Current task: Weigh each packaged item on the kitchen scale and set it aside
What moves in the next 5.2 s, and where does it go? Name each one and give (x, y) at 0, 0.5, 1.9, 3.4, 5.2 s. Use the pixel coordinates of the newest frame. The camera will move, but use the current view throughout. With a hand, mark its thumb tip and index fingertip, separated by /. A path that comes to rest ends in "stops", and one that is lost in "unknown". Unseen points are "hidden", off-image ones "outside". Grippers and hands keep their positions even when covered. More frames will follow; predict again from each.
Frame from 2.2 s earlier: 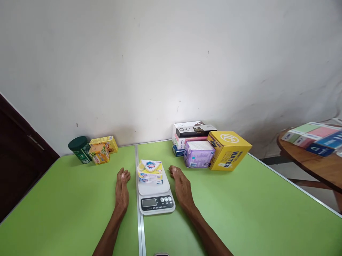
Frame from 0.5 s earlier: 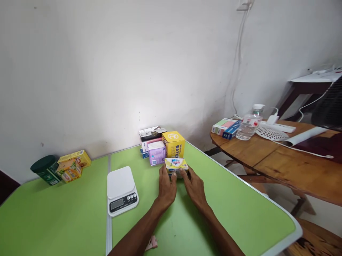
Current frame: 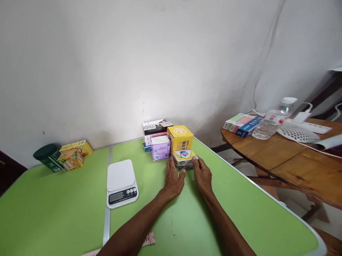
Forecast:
small orange packet: (72, 160) (72, 160) (64, 186) (120, 170) (164, 164)
left hand: (184, 171)/(173, 156) (102, 172)/(94, 162) (71, 190)/(63, 194) (95, 180)/(100, 175) (164, 176)/(155, 161)
right hand: (194, 157)/(191, 155) (173, 171)/(182, 157) (62, 198)/(72, 184) (143, 167)/(142, 165) (183, 166)/(190, 163)

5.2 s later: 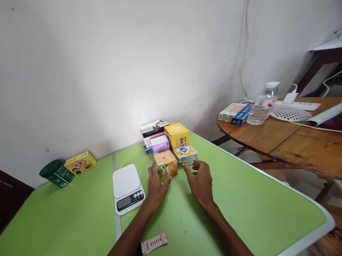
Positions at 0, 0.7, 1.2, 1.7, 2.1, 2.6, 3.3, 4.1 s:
small orange packet: (166, 164) (173, 161) stops
long yellow snack box: (81, 164) (81, 164) (81, 164) (83, 165) (84, 169) (101, 168) (191, 162) (191, 162)
left hand: (168, 176)/(157, 162) (172, 174)/(162, 160) (90, 182)/(81, 179) (88, 173)/(76, 173) (79, 180)/(72, 177) (90, 191)/(82, 180) (109, 195)/(105, 188) (112, 196)/(104, 185)
right hand: (183, 163)/(190, 159) (191, 157)/(202, 152) (117, 172)/(121, 162) (86, 165)/(92, 157) (84, 172)/(90, 166) (99, 171)/(102, 161) (141, 171)/(142, 164) (138, 179)/(139, 168)

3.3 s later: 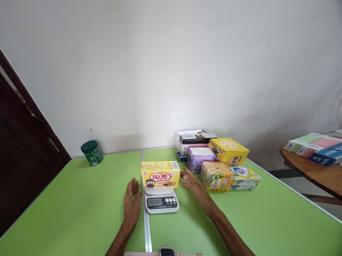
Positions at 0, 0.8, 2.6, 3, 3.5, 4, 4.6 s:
dark green lidded tub: (92, 153) (92, 153) (92, 153) (93, 153) (94, 157) (107, 178) (159, 167)
left hand: (140, 188)/(135, 179) (146, 190)/(138, 176) (108, 170)/(95, 168) (105, 156)/(85, 157) (105, 162)/(93, 162) (117, 186)/(107, 180) (168, 180)/(153, 170)
right hand: (183, 176)/(180, 169) (179, 184)/(179, 173) (140, 200)/(138, 191) (99, 176)/(106, 169) (103, 172)/(110, 167) (110, 196)/(122, 176) (163, 180)/(165, 168)

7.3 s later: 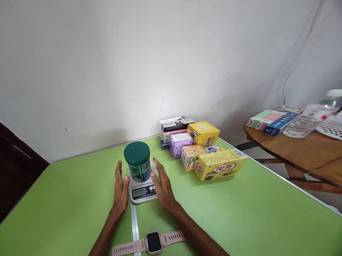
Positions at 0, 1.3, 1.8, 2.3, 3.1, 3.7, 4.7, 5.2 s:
small orange packet: (192, 156) (192, 156) (192, 156) (192, 156) (181, 157) (140, 163) (137, 164) (137, 164)
dark green lidded tub: (138, 161) (252, 181) (249, 181) stops
left hand: (127, 174)/(119, 161) (273, 195)/(231, 164) (214, 209)/(201, 185) (190, 169)/(179, 149) (182, 166)/(174, 153) (141, 167)/(134, 155) (120, 174)/(121, 171) (122, 174)/(121, 171)
right hand: (152, 172)/(152, 158) (275, 193)/(265, 175) (266, 219)/(256, 209) (192, 183)/(194, 174) (185, 178)/(192, 164) (149, 171)/(148, 160) (164, 177)/(162, 167) (164, 178)/(161, 167)

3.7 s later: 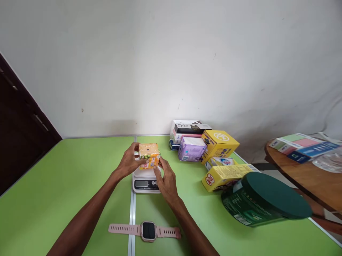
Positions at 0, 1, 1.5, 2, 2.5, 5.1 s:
small orange packet: (149, 156) (144, 156) (144, 156) (144, 156) (144, 157) (92, 135)
dark green lidded tub: (262, 201) (262, 201) (262, 201) (262, 201) hidden (223, 204)
left hand: (149, 160)/(144, 148) (127, 162)/(127, 159) (129, 162)/(127, 160) (140, 171)/(129, 152) (142, 161)/(137, 147) (229, 235)/(203, 185)
right hand: (156, 166)/(157, 155) (168, 175)/(168, 165) (168, 175)/(167, 165) (164, 172)/(164, 160) (145, 167)/(151, 157) unknown

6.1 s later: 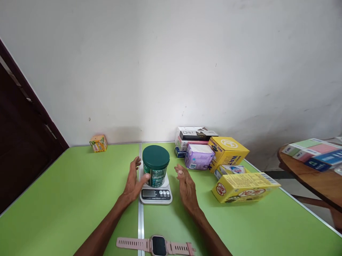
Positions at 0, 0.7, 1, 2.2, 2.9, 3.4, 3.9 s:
long yellow snack box: (245, 188) (245, 188) (245, 188) (245, 188) (245, 188) (233, 184) (174, 164)
dark green lidded tub: (156, 166) (156, 166) (157, 164) (114, 140) stops
left hand: (148, 173)/(139, 159) (142, 177)/(131, 162) (162, 179)/(145, 158) (120, 143)/(107, 140) (174, 183)/(162, 163) (244, 220)/(213, 178) unknown
right hand: (178, 171)/(174, 166) (181, 172)/(178, 170) (172, 175)/(169, 165) unknown

